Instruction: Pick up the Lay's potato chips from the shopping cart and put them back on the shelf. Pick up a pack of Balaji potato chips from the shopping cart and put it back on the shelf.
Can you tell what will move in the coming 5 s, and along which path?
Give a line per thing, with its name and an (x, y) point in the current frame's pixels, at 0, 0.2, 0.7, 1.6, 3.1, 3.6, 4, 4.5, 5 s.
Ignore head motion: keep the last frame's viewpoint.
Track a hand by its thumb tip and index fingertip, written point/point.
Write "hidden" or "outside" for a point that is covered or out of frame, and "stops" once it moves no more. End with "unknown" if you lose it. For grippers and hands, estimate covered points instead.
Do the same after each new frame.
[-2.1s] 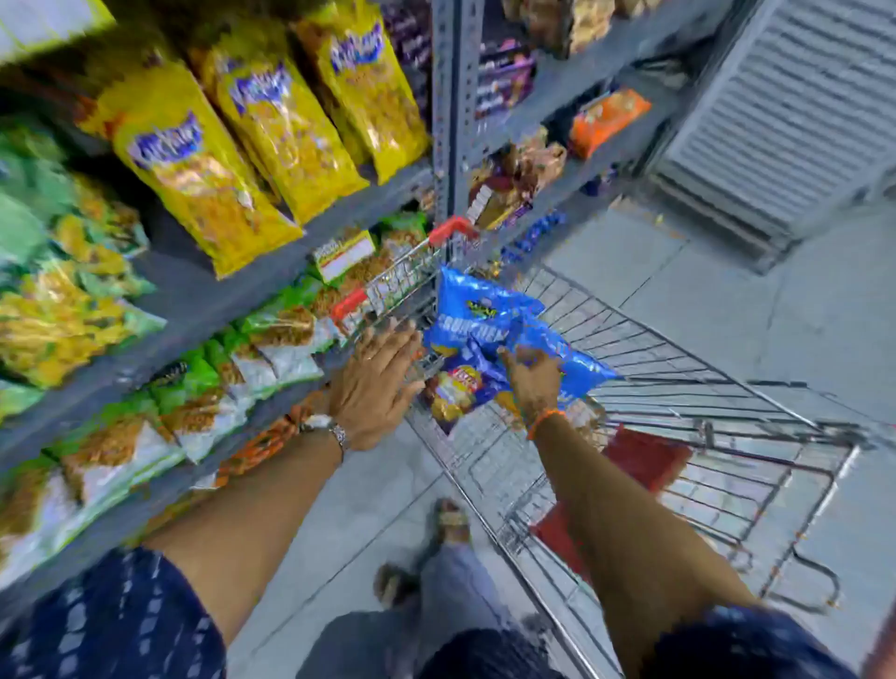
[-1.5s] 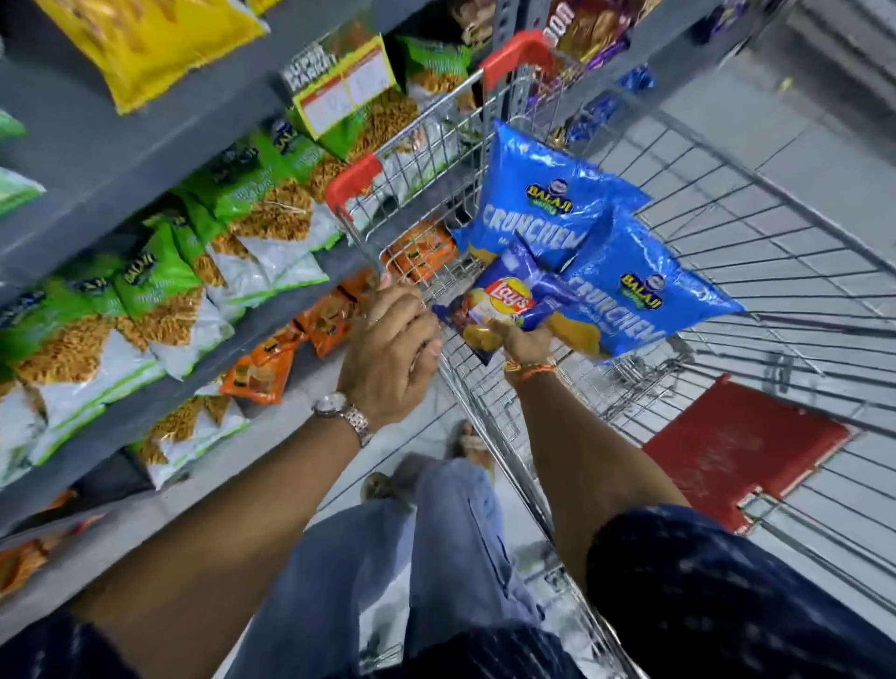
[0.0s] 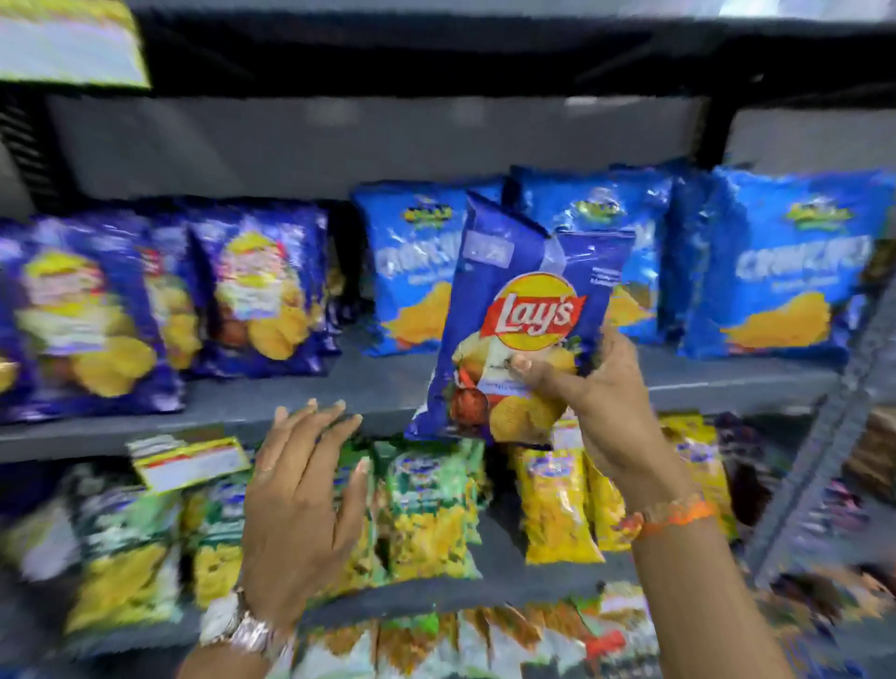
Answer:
dark blue Lay's chips bag: (525, 326) (387, 303) (289, 309) (244, 310) hidden hidden hidden hidden hidden
blue Balaji Crunchem chips bag: outside outside outside outside outside outside outside outside (772, 456)
left hand: (358, 458)/(352, 421) (309, 466)/(291, 423) (297, 487)/(277, 432) (298, 470)/(282, 412) outside unknown
right hand: (509, 368)/(529, 323) (385, 334)/(400, 300) (292, 340)/(329, 300) (274, 366)/(307, 337) outside unknown

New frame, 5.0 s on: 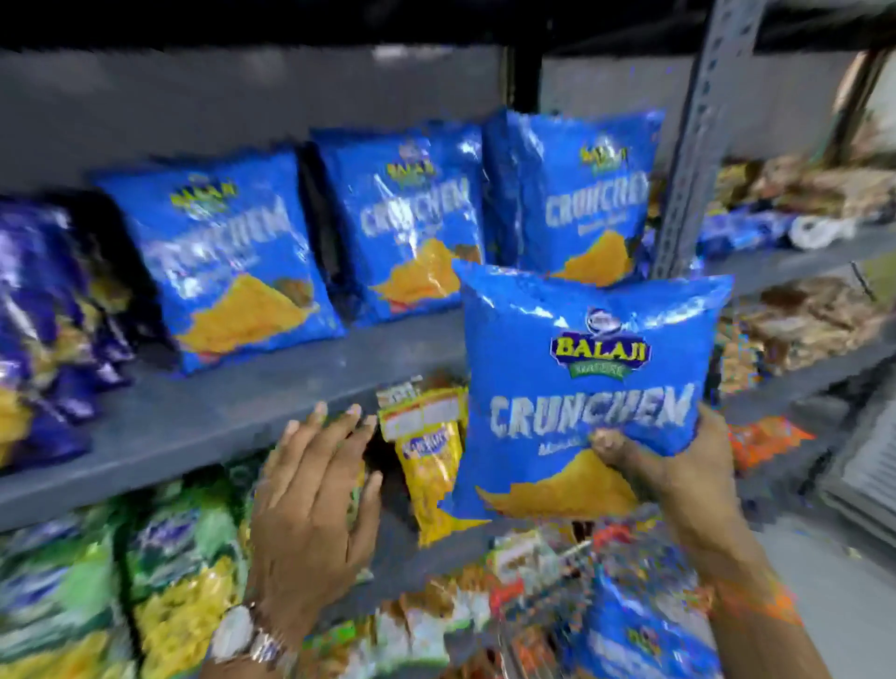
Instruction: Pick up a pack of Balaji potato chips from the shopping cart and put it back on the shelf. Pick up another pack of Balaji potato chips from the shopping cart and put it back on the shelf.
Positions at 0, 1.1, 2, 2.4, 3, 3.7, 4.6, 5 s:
blue Balaji Crunchem chips bag: (585, 395) (435, 248) hidden hidden hidden (439, 249) stops
blue Balaji Crunchem chips bag: (634, 644) (634, 644) (634, 644) (640, 643) (638, 656) (656, 496) (232, 283) (214, 286)
left hand: (365, 472)/(363, 423) (319, 420)/(324, 381) outside unknown
right hand: (594, 447)/(611, 397) (470, 256)/(487, 236) outside outside/(652, 677) outside/(649, 677) (649, 541)/(668, 503) (257, 314)/(287, 277) (228, 321)/(278, 228)

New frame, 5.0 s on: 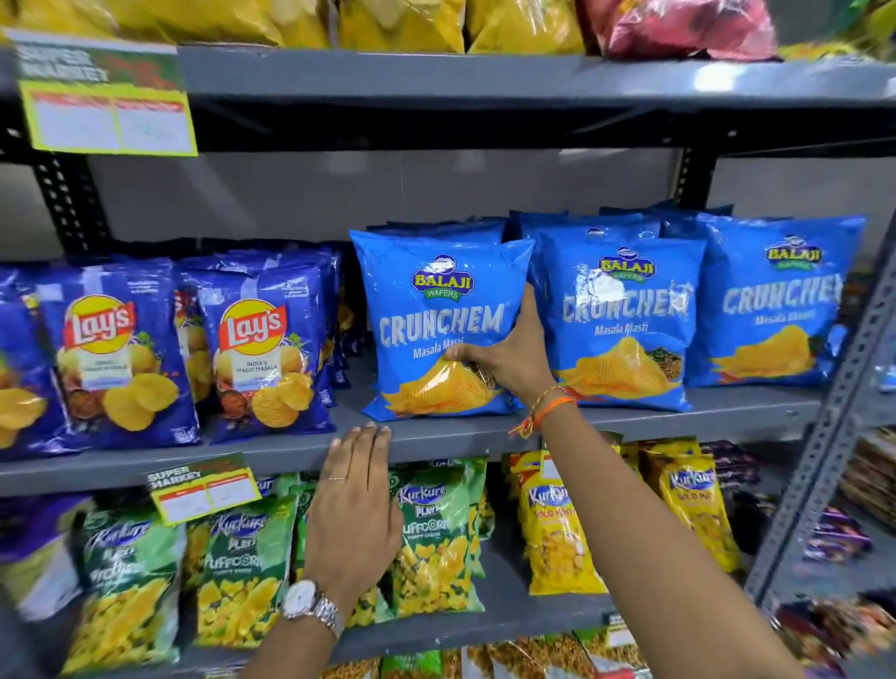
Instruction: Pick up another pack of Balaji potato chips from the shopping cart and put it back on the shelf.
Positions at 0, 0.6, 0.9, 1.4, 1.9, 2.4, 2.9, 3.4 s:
left hand: (392, 507)/(377, 434) (389, 512)/(379, 436) (390, 513)/(380, 436) (392, 515)/(380, 439) (399, 510)/(379, 441) (396, 504)/(378, 438) (398, 499)/(380, 433) (134, 493)/(127, 449)
right hand: (448, 353)/(493, 287) (477, 268)/(481, 268) (473, 266)/(487, 263) (457, 355)/(498, 304) (580, 348)/(681, 302) (566, 369)/(641, 303) (578, 359)/(669, 308) (258, 412)/(325, 345)

